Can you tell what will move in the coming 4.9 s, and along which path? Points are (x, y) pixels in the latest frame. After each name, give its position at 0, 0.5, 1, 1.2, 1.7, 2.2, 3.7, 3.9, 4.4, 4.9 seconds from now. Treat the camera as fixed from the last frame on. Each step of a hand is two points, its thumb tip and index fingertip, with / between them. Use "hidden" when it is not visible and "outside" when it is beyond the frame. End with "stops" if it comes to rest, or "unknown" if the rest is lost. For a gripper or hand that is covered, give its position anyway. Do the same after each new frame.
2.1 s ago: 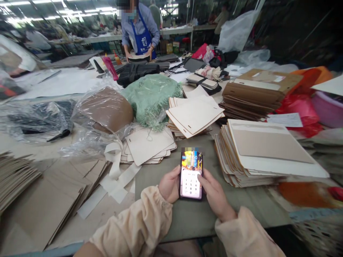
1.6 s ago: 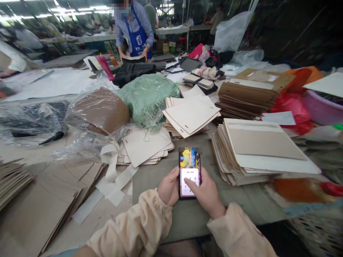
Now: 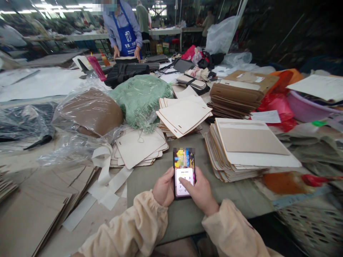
black smartphone: (184, 173) (184, 174) (182, 173) (183, 174) (187, 178) (188, 179) (187, 179) (187, 179) (178, 170) (177, 170)
left hand: (175, 167)/(183, 163) (175, 167)/(183, 163) (173, 166)/(184, 162) (173, 166)/(183, 163) (179, 170)/(186, 167) (181, 171)/(188, 167) (181, 171)/(187, 170) (180, 171)/(187, 169) (168, 162)/(178, 161) (167, 161)/(176, 160)
right hand: (182, 178)/(186, 170) (184, 176)/(186, 167) (188, 176)/(191, 160) (189, 175)/(193, 161) (194, 163)/(198, 152) (190, 160)/(198, 149) (190, 163)/(196, 151) (191, 163)/(196, 151) (187, 183)/(185, 163) (185, 187)/(182, 166)

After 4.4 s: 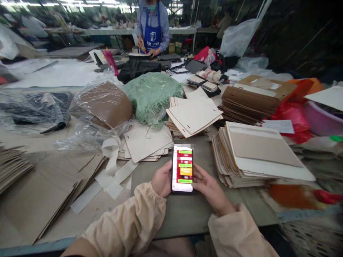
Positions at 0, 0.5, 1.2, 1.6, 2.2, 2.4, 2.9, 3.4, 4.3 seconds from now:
right hand: (191, 183)/(191, 163) (189, 186)/(187, 165) (190, 186)/(188, 166) (190, 188)/(189, 166) (187, 182)/(188, 166) (187, 180)/(187, 167) (191, 174)/(187, 166) stops

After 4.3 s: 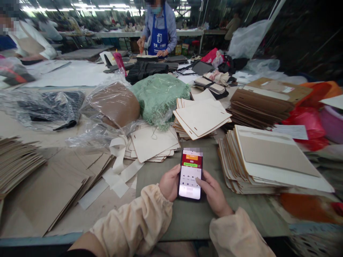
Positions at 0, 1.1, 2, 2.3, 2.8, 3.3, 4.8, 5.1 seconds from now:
right hand: (196, 178)/(193, 169) (193, 182)/(198, 164) stops

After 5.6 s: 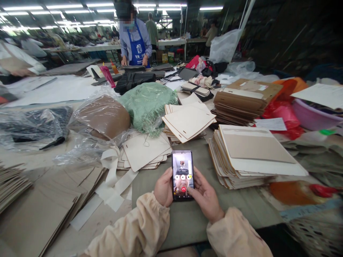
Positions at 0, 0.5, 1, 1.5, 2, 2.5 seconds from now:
right hand: (189, 187)/(192, 166) (188, 187)/(192, 166) (189, 187)/(192, 167) (189, 188)/(193, 167) (198, 173)/(195, 167) (184, 134)/(186, 135)

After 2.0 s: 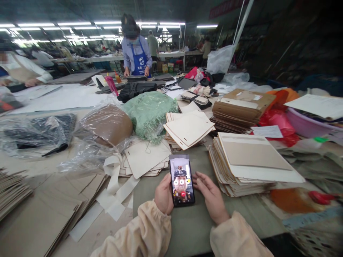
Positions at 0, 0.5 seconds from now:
right hand: (200, 180)/(196, 174) (185, 142)/(186, 142)

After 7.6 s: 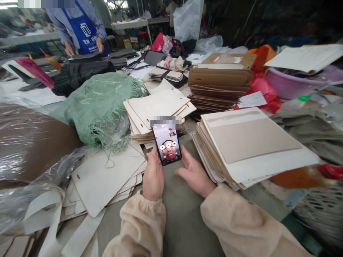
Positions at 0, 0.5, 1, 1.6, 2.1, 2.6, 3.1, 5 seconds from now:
black smartphone: (167, 141) (167, 144) (166, 143) (163, 145) (163, 146) (163, 147) (163, 147) (162, 149)
left hand: (148, 152)/(160, 141) (150, 155)/(161, 143) (149, 155)/(160, 143) (146, 157)/(157, 145) (142, 159)/(156, 144) (141, 161)/(155, 145) (141, 161)/(155, 145) (143, 160)/(151, 145)

